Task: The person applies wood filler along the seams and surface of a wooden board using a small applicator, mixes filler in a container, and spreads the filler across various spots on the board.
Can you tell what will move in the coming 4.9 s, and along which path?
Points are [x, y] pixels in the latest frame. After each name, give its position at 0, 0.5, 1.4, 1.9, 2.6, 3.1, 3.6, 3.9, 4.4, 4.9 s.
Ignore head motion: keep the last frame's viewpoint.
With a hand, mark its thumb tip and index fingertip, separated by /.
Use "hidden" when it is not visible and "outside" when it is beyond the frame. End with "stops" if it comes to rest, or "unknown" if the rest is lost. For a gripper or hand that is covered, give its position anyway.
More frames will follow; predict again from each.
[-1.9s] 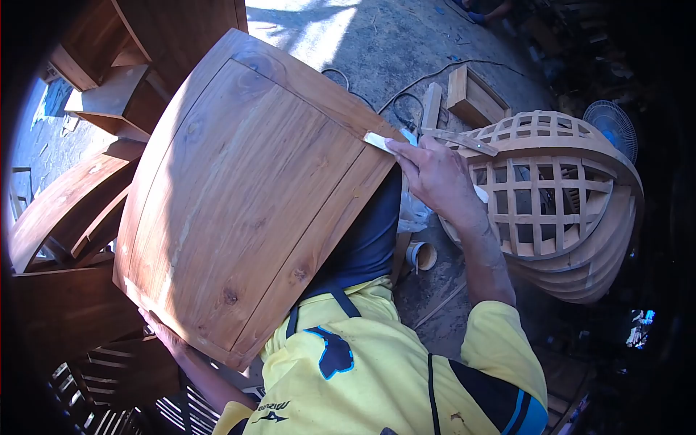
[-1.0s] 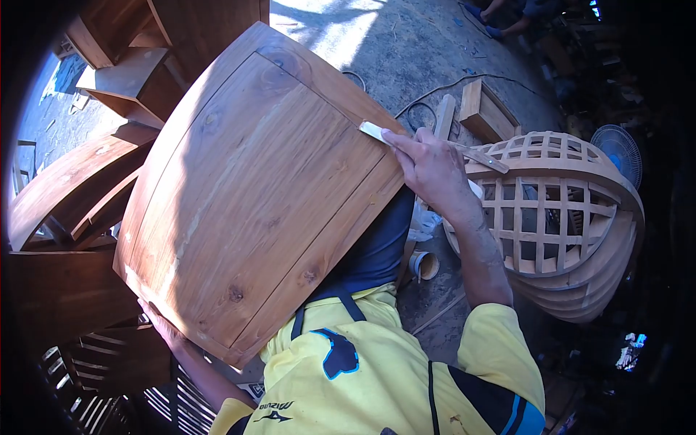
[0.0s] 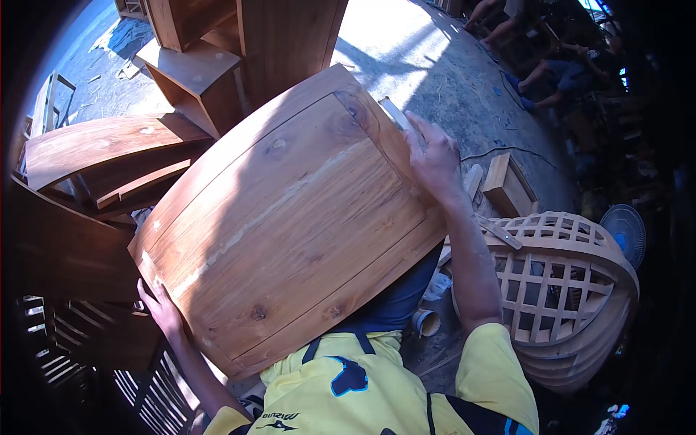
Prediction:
wooden panel board: [291, 217] [292, 218] [290, 218] [285, 211] [273, 219] [276, 216] [281, 210] stops
flat filler applicator: [402, 123] [459, 144] [373, 130] [378, 117] [309, 108] [329, 101] [360, 102] [349, 99] [344, 100] [352, 93]
left hand: [155, 282]/[141, 280] [431, 253]/[431, 204] [274, 114]/[254, 114] [262, 111]/[255, 114] [236, 139]/[227, 142] [233, 143]/[230, 141] [235, 136]/[228, 144] stops
right hand: [407, 131]/[408, 115] [459, 152]/[461, 139] [380, 139]/[376, 129] [389, 130]/[383, 119] [319, 113]/[314, 105] [339, 107]/[336, 102] [368, 99]/[360, 96] [360, 106]/[354, 96] [357, 104]/[352, 97] [364, 101]/[360, 94]

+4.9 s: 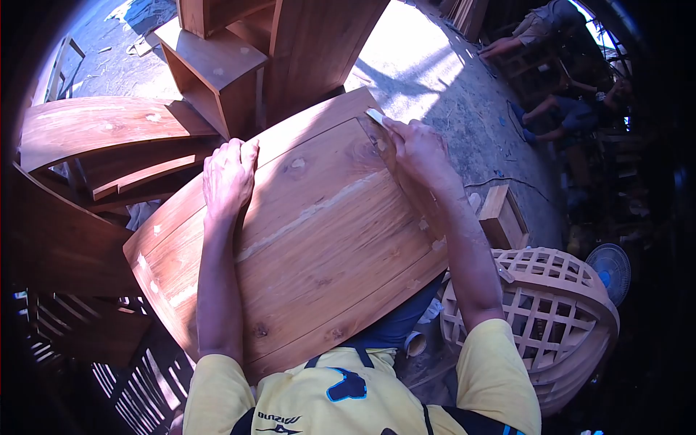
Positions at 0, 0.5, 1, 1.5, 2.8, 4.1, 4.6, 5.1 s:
wooden panel board: [294, 228] [294, 227] [294, 230] [294, 228] [296, 228] [300, 231] [309, 234] [313, 260]
flat filler applicator: [383, 121] [389, 119] [391, 120] [417, 110] [384, 115] [409, 168] [453, 200] [461, 284]
left hand: [255, 145]/[244, 150] [253, 144]/[243, 152] [254, 147]/[244, 153] [254, 150]/[247, 150] [254, 146]/[243, 151] [254, 143]/[241, 152] [253, 144]/[240, 149] outside
right hand: [394, 132]/[390, 122] [401, 131]/[395, 122] [392, 122]/[382, 111] [417, 110]/[407, 105] [392, 118]/[384, 115] [420, 171]/[412, 162] [458, 206]/[457, 190] [460, 296]/[464, 282]

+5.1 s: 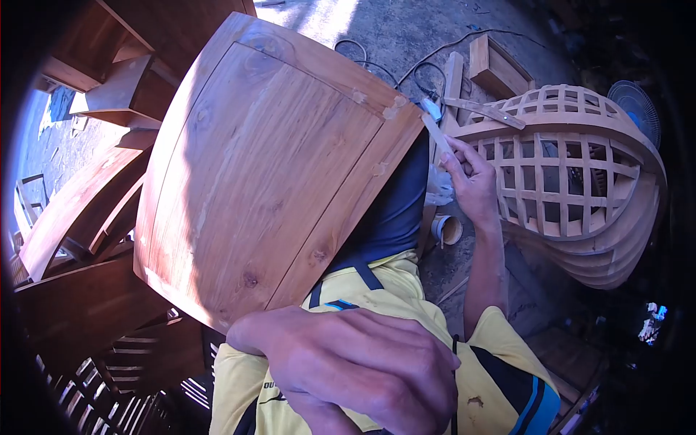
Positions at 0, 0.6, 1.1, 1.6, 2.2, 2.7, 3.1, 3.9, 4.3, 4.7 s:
wooden panel board: [266, 169] [266, 169] [250, 194] [252, 179] [243, 188] stops
flat filler applicator: [440, 141] [436, 141] [359, 202] [320, 246] [314, 248] [243, 311] [240, 315] [255, 302] [246, 308] [248, 310]
left hand: outside [173, 298]/[173, 287] [170, 317]/[184, 301] [174, 290]/[185, 290] [175, 298]/[181, 289] [175, 303]/[184, 289] stops
right hand: [443, 157]/[444, 138] [436, 159]/[436, 144] [371, 206]/[354, 183] [347, 250]/[318, 239] [338, 248]/[315, 241] [268, 306]/[239, 307] [260, 312]/[239, 312] [280, 296]/[246, 305] [260, 308]/[244, 299] [258, 307]/[244, 297]

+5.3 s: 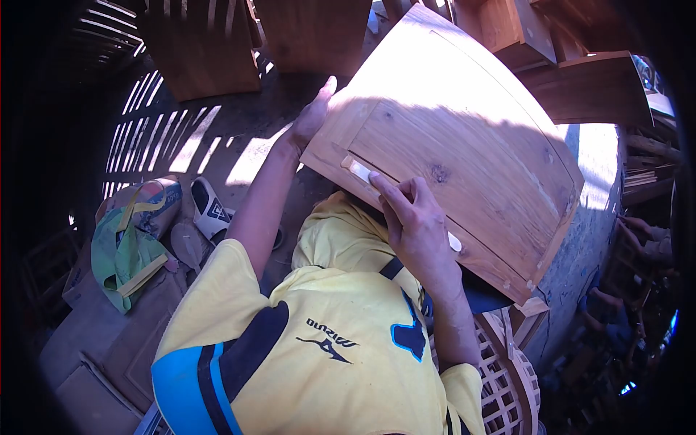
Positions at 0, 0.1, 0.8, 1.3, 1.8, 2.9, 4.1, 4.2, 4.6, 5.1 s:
flat filler applicator: [370, 177] [357, 168] [337, 150] [333, 146] [336, 147] [351, 162] [376, 151] [372, 162] [352, 165] [346, 158]
left hand: [333, 78]/[366, 93] [330, 74]/[372, 91] [307, 70]/[367, 86] [304, 71]/[370, 89] unknown
right hand: [385, 204]/[376, 176] [374, 191]/[364, 165] [356, 164]/[347, 142] [351, 170]/[342, 141] [357, 173]/[346, 142] [370, 189]/[368, 161] [384, 173]/[384, 149] [390, 181]/[384, 161] [373, 197]/[361, 164] [365, 188]/[362, 160]

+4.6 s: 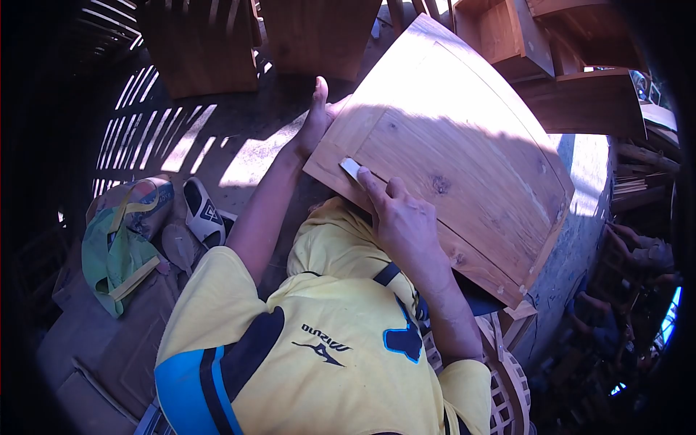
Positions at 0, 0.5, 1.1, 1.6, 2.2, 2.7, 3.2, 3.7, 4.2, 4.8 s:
wooden panel board: [445, 156] [444, 158] [432, 160] [447, 161] [456, 180] [447, 187] stops
flat filler applicator: [357, 173] [352, 166] [501, 235] [546, 267] [536, 328] [438, 362] [406, 332] [414, 370] [522, 386] [555, 309]
can of wood filler: hidden hidden hidden [396, 330] [396, 330] [396, 330] [396, 324] [406, 355] [513, 368] [497, 245]
thin wooden stirring stick: hidden hidden hidden hidden [394, 330] [394, 330] hidden hidden hidden [425, 234]
right hand: [377, 205]/[366, 172] [370, 196]/[367, 168] [503, 230]/[499, 223] [542, 272]/[544, 264] [541, 318]/[535, 312] [439, 358]/[435, 358] [403, 318]/[403, 339] [408, 354]/[415, 370] [488, 391]/[545, 373] [542, 321]/[564, 302]

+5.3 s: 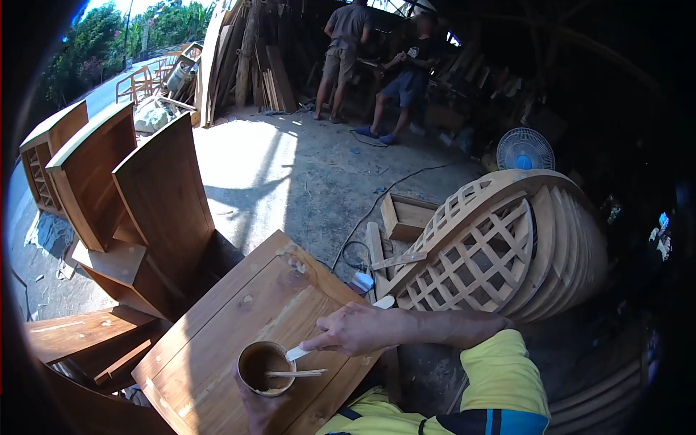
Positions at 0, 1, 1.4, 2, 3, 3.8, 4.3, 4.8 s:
flat filler applicator: [307, 348] [310, 331] [301, 333] [340, 354] [265, 356] [292, 383] [302, 372] [295, 365]
thin wooden stirring stick: [296, 374] [287, 365] [283, 363] [290, 359] hidden [291, 347] [304, 343] [307, 328]
left hand: [295, 381]/[245, 354] [285, 385]/[258, 364] [287, 379]/[261, 357] [296, 377]/[263, 355] [297, 376]/[269, 354] [300, 381]/[263, 354] stops
right hand: [321, 351]/[298, 346] [322, 335]/[326, 330] [312, 341]/[310, 335] [350, 380]/[317, 365] [267, 370]/[267, 358] [306, 369]/[289, 373] [312, 364]/[292, 367] [305, 360]/[292, 358]

